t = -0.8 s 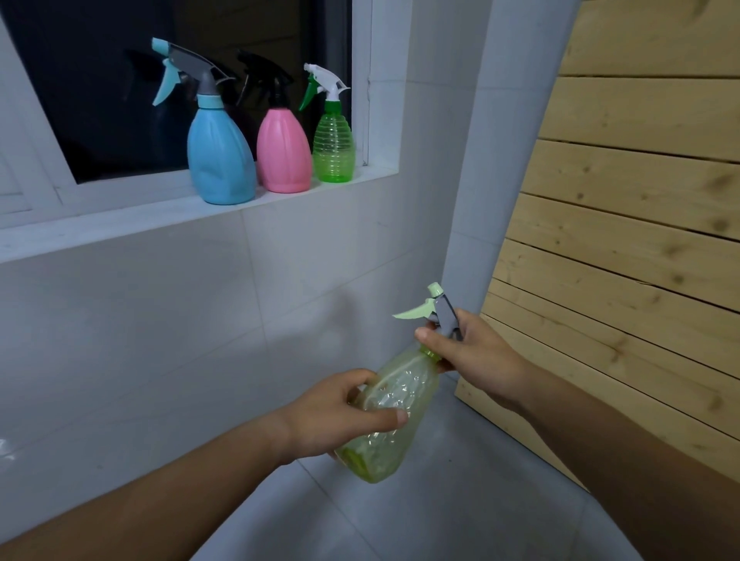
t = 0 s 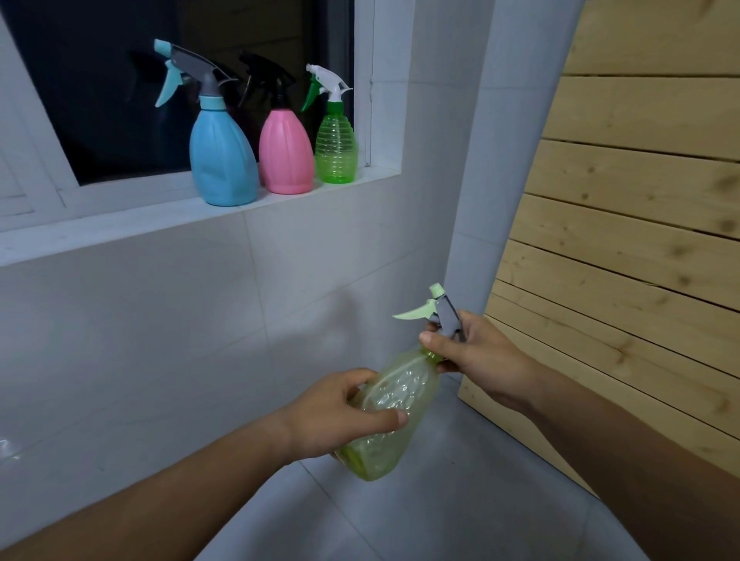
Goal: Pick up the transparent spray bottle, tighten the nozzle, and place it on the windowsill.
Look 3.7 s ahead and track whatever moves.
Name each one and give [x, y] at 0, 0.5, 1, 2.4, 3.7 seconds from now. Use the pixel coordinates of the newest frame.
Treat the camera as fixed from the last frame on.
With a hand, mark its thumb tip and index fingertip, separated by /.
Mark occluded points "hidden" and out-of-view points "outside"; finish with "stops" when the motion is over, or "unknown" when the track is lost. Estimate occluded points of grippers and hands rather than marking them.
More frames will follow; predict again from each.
transparent yellow-green spray bottle: [402, 393] [401, 369] [394, 358] [101, 132] [113, 120]
left hand: [408, 415]/[397, 403] [410, 400]/[401, 376] [409, 390]/[394, 365] [111, 150]/[107, 144] [316, 182]/[312, 188]
right hand: [419, 336]/[423, 330] [427, 308]/[415, 305] [416, 297]/[404, 304] [120, 155]/[135, 128] [372, 204]/[372, 193]

